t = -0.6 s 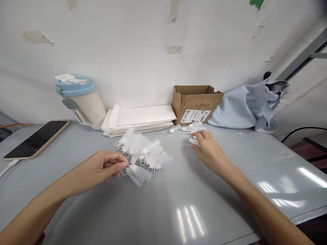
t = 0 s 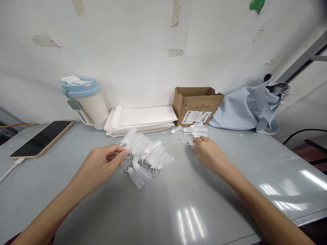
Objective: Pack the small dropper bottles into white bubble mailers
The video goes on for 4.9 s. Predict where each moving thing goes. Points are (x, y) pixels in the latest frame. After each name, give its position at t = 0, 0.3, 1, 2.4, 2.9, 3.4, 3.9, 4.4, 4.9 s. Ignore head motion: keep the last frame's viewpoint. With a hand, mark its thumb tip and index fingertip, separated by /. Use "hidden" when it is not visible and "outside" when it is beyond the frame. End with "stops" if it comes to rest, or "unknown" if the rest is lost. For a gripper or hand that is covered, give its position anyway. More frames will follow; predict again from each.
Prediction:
small translucent dropper bottle: (197, 144) (188, 143) (174, 164) (169, 171) (169, 174) (168, 177) (170, 173) (168, 177) (168, 179)
left hand: (130, 151)/(125, 162) (137, 156)/(134, 165) (148, 169)/(147, 181) (151, 174)/(152, 187) (152, 174)/(153, 186) (153, 179)/(155, 189) (153, 176)/(157, 178) (154, 177)/(157, 187) (155, 179)/(156, 190)
right hand: (196, 145)/(192, 145) (188, 145)/(183, 142) (177, 169)/(168, 163) (172, 176)/(164, 169) (172, 180)/(164, 172) (171, 182)/(161, 177) (172, 179)/(163, 172) (170, 182)/(161, 176) (171, 183)/(160, 177)

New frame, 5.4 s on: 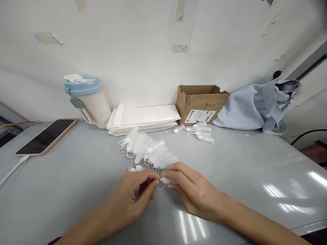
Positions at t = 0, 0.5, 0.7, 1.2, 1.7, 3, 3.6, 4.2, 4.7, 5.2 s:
small translucent dropper bottle: (170, 181) (169, 177) (161, 167) (148, 170) stops
small translucent dropper bottle: (206, 139) (206, 139) (206, 139) hidden hidden (203, 143) (189, 154) (176, 172) (174, 177) (174, 177)
left hand: (157, 181)/(158, 192) (154, 175)/(153, 186) (139, 163)/(138, 175) (136, 160)/(128, 171) (130, 152)/(127, 161) (134, 151)/(121, 167) (146, 165)/(148, 167) (154, 174)/(149, 191) (156, 178)/(157, 188) (154, 178)/(155, 188)
right hand: (173, 184)/(163, 178) (171, 186)/(163, 173) (174, 176)/(171, 160) (194, 144)/(194, 136) (203, 141)/(201, 135) (197, 146)/(199, 148) (183, 158)/(182, 153) (175, 178)/(171, 170) (172, 183)/(169, 174) (172, 184)/(170, 174)

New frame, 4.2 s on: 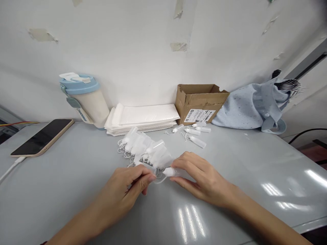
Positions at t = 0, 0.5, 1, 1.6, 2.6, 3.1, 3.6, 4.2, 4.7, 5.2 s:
small translucent dropper bottle: (175, 173) (173, 177) (173, 178) (173, 178) (172, 181) (172, 176) (170, 173) (170, 178) (168, 177) (149, 155)
left hand: (153, 175)/(148, 192) (155, 178)/(157, 188) (153, 179)/(154, 189) (155, 180)/(155, 190) (155, 184)/(158, 187) (152, 179)/(157, 181) (150, 178)/(154, 182) (152, 183)/(155, 188) (151, 179)/(156, 184) (134, 151)/(135, 159)
right hand: (174, 178)/(171, 170) (171, 184)/(169, 175) (171, 184)/(169, 175) (171, 184)/(169, 176) (171, 185)/(167, 180) (174, 180)/(168, 174) (176, 179)/(169, 169) (175, 184)/(166, 173) (170, 189)/(166, 173) (184, 156)/(182, 153)

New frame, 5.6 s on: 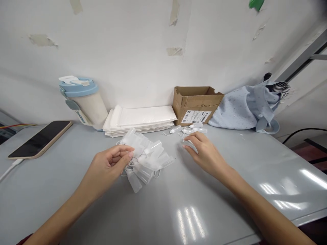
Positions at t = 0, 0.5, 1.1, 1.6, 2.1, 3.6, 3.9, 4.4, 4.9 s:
small translucent dropper bottle: (194, 142) (194, 142) (186, 140) (169, 161) (165, 168) (164, 174) (165, 168) (166, 171) (166, 174)
left hand: (134, 153)/(133, 152) (131, 153)/(131, 150) (135, 157)/(136, 155) (142, 166)/(142, 176) (147, 171)/(153, 178) (147, 181)/(147, 195) (146, 178)/(155, 171) (148, 177)/(152, 180) (147, 180)/(154, 185)
right hand: (186, 145)/(184, 141) (193, 146)/(191, 141) (187, 145)/(184, 138) (177, 165)/(168, 158) (176, 171)/(166, 164) (175, 175)/(163, 172) (175, 173)/(165, 165) (174, 175)/(166, 169) (175, 177)/(163, 173)

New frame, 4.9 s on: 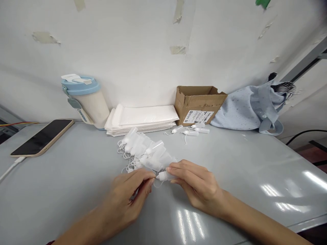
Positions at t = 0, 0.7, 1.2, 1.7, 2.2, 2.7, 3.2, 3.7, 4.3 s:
small translucent dropper bottle: (169, 176) (170, 173) (166, 164) (167, 168) (156, 160) (156, 160) (156, 160) (156, 160) hidden
small translucent dropper bottle: (191, 133) (191, 133) (191, 133) (191, 133) (191, 133) (191, 133) (193, 134) (191, 138) (178, 158)
left hand: (150, 181)/(157, 185) (149, 177)/(154, 179) (145, 169)/(149, 169) (147, 176)/(153, 174) (140, 159)/(140, 162) (136, 153)/(139, 149) (134, 154)/(139, 149) (139, 159)/(145, 156) (151, 174)/(157, 178)
right hand: (177, 178)/(166, 174) (178, 179)/(169, 169) (179, 168)/(170, 159) (177, 171)/(167, 163) (174, 173)/(170, 163) (194, 142)/(184, 135) (195, 140)/(187, 133) (191, 141)/(187, 134) (180, 163)/(175, 154)

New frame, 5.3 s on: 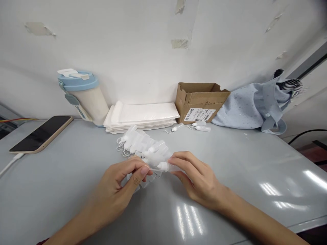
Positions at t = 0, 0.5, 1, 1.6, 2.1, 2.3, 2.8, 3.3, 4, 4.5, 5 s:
small translucent dropper bottle: (170, 167) (168, 169) (168, 173) (170, 168) (170, 176) (170, 177) (170, 176) (170, 174) (171, 170) (154, 148) (155, 151)
left hand: (145, 167)/(149, 180) (146, 168)/(149, 183) (150, 174)/(147, 190) (148, 170)/(152, 174) (149, 178)/(156, 185) (149, 179)/(157, 185) (148, 179)/(159, 180) (148, 176)/(159, 180) (146, 175)/(156, 172) (133, 154)/(135, 156) (132, 150)/(134, 147)
right hand: (178, 169)/(167, 163) (178, 171)/(167, 166) (183, 173)/(167, 170) (178, 173)/(169, 163) (180, 179)/(169, 172) (180, 179)/(169, 171) (182, 176)/(167, 170) (180, 176)/(167, 169) (179, 173)/(169, 165) (182, 150)/(180, 138) (199, 136)/(196, 127)

